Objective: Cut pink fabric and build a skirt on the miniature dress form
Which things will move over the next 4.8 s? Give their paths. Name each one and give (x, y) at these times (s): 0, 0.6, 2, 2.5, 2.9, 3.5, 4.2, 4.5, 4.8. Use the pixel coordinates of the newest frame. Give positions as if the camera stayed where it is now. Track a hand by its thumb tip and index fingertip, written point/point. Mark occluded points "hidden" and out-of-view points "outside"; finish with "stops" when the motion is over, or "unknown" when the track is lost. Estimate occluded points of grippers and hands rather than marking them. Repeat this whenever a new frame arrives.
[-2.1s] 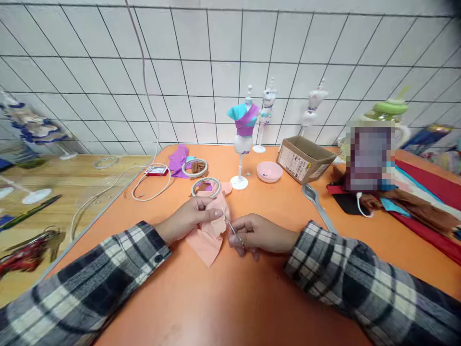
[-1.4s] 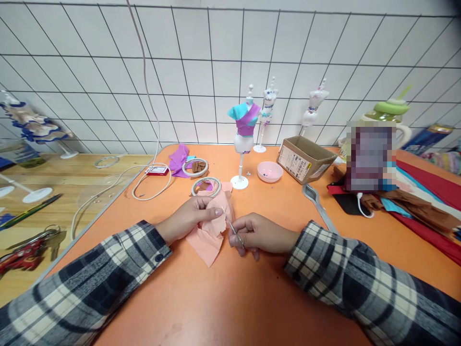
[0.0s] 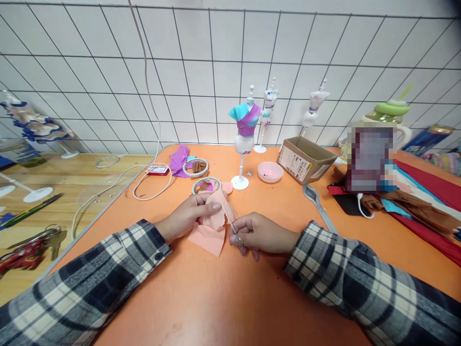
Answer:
left hand: (223, 208)/(224, 212) (225, 214)/(224, 219) (225, 214)/(224, 220) (225, 215)/(222, 221) (225, 215)/(222, 222) (225, 216)/(223, 221) stops

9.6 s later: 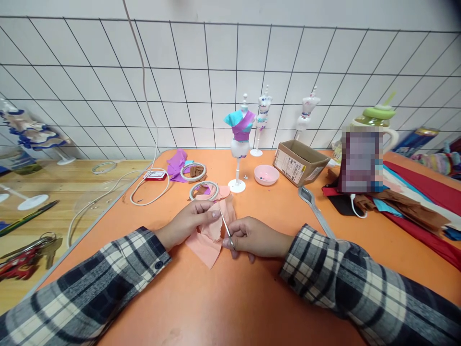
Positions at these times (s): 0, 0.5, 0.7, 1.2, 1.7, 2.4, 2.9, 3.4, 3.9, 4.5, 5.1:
large pink fabric piece: (209, 235) (208, 239) (208, 239) (207, 241) (206, 244) (205, 247) (205, 248) (206, 245) (202, 248) stops
left hand: (222, 214)/(220, 221) (224, 217)/(217, 226) (223, 219)/(216, 226) (224, 218)/(219, 226) (223, 215)/(215, 229) (224, 217)/(218, 230) (224, 219)/(219, 231) (224, 215)/(220, 220) (225, 219)/(219, 223) stops

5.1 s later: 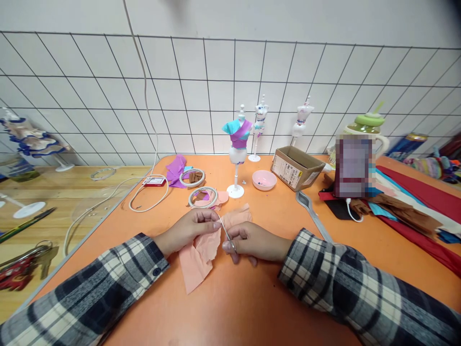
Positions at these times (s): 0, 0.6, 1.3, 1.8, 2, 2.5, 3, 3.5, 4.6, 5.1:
small metal scissors: (228, 236) (227, 236) (228, 235) (228, 234) (228, 234) (227, 234) (230, 241) (232, 243) (232, 242) (238, 217)
left hand: (223, 226)/(218, 230) (221, 225)/(215, 230) (221, 222)/(215, 227) (221, 222)/(216, 228) (222, 222)/(216, 228) (222, 222)/(214, 228) (224, 232)/(222, 230) (226, 240)/(219, 241) (225, 240)/(220, 241) (214, 231)/(223, 220)
right hand: (220, 250)/(227, 255) (220, 251)/(227, 256) (220, 252)/(228, 254) (219, 250)/(226, 254) (219, 252)/(228, 255) (219, 253)/(228, 254) (225, 260)/(226, 261) (230, 256)/(233, 262) (228, 253)/(231, 257) (239, 229)/(235, 224)

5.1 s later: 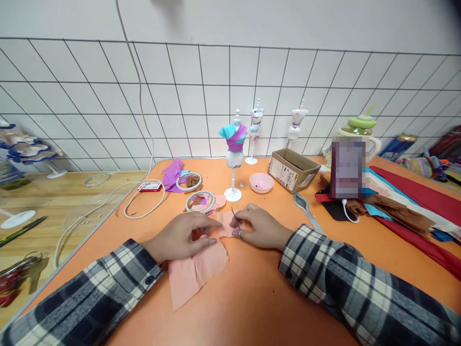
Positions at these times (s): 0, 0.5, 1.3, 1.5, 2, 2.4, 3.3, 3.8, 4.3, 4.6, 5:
large pink fabric piece: (196, 269) (183, 215) (176, 279) (176, 279) (176, 279) (190, 262) (214, 219) (212, 216) (206, 222) (209, 228) (211, 229)
small metal scissors: (236, 221) (232, 210) (222, 209) (221, 210) (217, 236) (215, 265) (250, 206) (256, 197) (236, 252) (237, 255) (235, 250)
small pink fabric offcut: (226, 222) (225, 210) (215, 205) (215, 204) (221, 206) stops
left hand: (212, 236)/(220, 225) (185, 208)/(190, 223) (201, 209)/(204, 209) (201, 214)/(204, 215) (192, 207)/(198, 199) (189, 202)/(203, 198) (221, 234)/(219, 231) (213, 225)/(209, 232) (210, 222)/(214, 226) (216, 236)/(224, 227) (219, 234)/(225, 218)
right hand: (237, 234)/(233, 229) (228, 221)/(231, 218) (218, 218)/(220, 215) (217, 219)/(219, 215) (211, 249)/(218, 246) (201, 270)/(213, 261) (232, 211)/(246, 209) (241, 200)/(249, 201) (230, 264)/(219, 278) (229, 274)/(222, 283) (221, 266)/(221, 275)

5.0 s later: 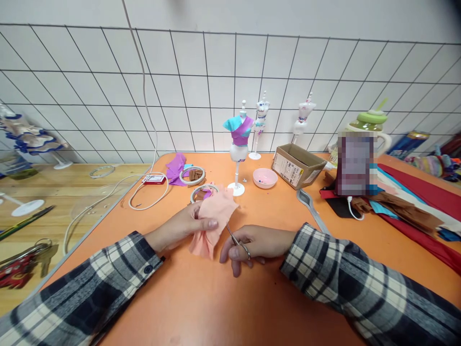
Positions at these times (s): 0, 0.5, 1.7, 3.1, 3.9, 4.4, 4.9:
large pink fabric piece: (214, 221) (204, 246) stops
left hand: (222, 226)/(228, 211) (223, 235)/(236, 227) (222, 233)/(231, 226) (223, 234)/(228, 229) (225, 234)/(231, 229) (225, 234)/(231, 234) (227, 234)/(233, 235)
right hand: (225, 257)/(223, 265) (227, 263)/(233, 273) (228, 265)/(237, 273) (228, 265)/(240, 271) (224, 265)/(237, 269) (223, 265)/(231, 271) (221, 265)/(231, 270)

